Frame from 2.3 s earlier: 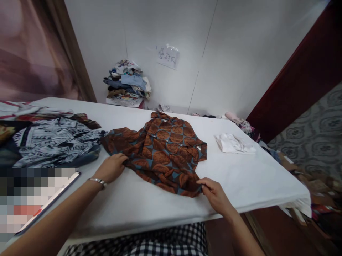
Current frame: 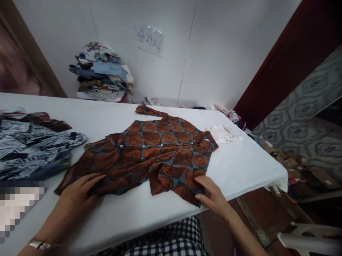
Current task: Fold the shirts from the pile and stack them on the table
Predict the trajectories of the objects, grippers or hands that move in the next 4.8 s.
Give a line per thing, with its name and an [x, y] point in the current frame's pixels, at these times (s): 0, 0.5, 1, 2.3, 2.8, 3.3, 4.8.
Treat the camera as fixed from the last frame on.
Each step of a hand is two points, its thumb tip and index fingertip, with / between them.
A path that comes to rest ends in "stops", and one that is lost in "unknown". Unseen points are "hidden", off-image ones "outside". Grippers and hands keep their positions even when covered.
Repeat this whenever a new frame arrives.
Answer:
brown and blue patterned shirt: [152, 156] [152, 156] [149, 159] [153, 161] [151, 146] [152, 143] [160, 159]
left hand: [94, 191]/[104, 176] [99, 189]/[110, 178] [99, 189]/[111, 178] [85, 206]/[104, 193] [108, 131]/[113, 139] [107, 157]/[103, 146] [100, 165]/[102, 164]
right hand: [197, 195]/[195, 180] [159, 199]/[152, 192] [207, 186]/[201, 183] unknown

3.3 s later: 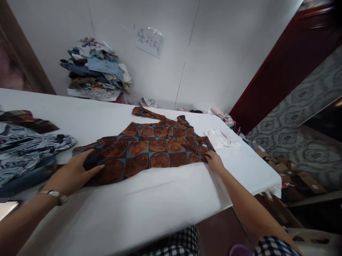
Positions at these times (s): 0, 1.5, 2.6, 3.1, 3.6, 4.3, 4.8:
brown and blue patterned shirt: [150, 148] [158, 166] [159, 162] [154, 162] [157, 161] [167, 156] [162, 158]
left hand: [100, 163]/[95, 151] [91, 173]/[93, 171] [115, 134]/[110, 134] [122, 129]/[122, 126] [156, 127]/[154, 124] [179, 117]/[179, 116] [168, 86]/[167, 85]
right hand: [205, 155]/[204, 154] [190, 167]/[186, 161] unknown

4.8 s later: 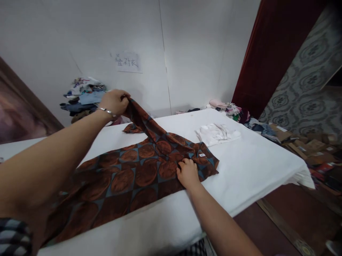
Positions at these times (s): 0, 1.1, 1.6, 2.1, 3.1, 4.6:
brown and blue patterned shirt: [139, 174] [122, 183] [127, 183] [125, 182] [125, 179] [135, 185]
left hand: [126, 98]/[129, 97] [67, 235]/[88, 225] [108, 198]/[109, 186] [93, 186]/[94, 186] unknown
right hand: [178, 168]/[178, 166] [192, 158]/[191, 161] [190, 160]/[195, 165] [189, 168]/[192, 172] [174, 182]/[176, 166] [146, 135]/[147, 135]

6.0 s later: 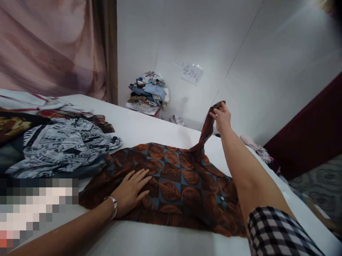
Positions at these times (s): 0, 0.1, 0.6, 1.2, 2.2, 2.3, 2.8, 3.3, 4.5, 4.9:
brown and blue patterned shirt: [171, 187] [171, 185] [173, 192] [179, 191] [183, 197] [184, 198] [181, 185] [178, 185] [182, 198] [173, 206]
right hand: [214, 109]/[218, 101] [214, 108]/[218, 97] [189, 198]/[185, 172] [198, 166]/[194, 165] [200, 170]/[199, 159] [202, 162]/[202, 159] [251, 120]/[248, 117] unknown

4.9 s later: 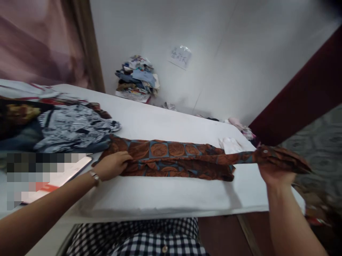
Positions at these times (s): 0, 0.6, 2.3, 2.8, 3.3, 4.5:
brown and blue patterned shirt: [168, 160] [163, 159] [162, 159] [165, 159] [162, 157] [179, 162]
left hand: [127, 163]/[133, 163] [165, 134]/[173, 140] [136, 140]/[134, 135] [137, 143]/[136, 137] [134, 148]/[132, 146] [119, 153]/[108, 157]
right hand: [291, 154]/[280, 152] [188, 111]/[184, 111] [211, 142]/[210, 144] [201, 150]/[199, 148] [205, 147]/[203, 144] [181, 163]/[182, 155]

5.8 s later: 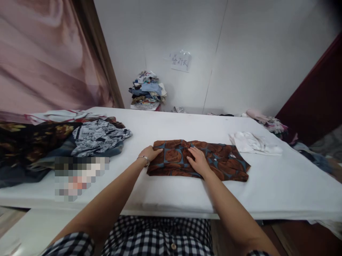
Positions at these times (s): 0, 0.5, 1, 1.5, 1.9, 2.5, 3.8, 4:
brown and blue patterned shirt: [197, 161] [171, 157] [175, 158] [174, 158] [188, 158] [190, 158] [188, 158] [189, 151]
left hand: [162, 150]/[156, 150] [140, 150]/[136, 147] [138, 153]/[135, 150] [143, 145]/[140, 140] [167, 147]/[165, 142] [173, 156]/[171, 149] [193, 146]/[188, 146] [192, 134]/[189, 136]
right hand: [188, 157]/[187, 149] [185, 160]/[182, 153] [152, 156]/[156, 144] [157, 154]/[158, 147] [182, 154]/[188, 147] [190, 161]/[189, 150] [189, 161]/[189, 165] [194, 153]/[195, 156]

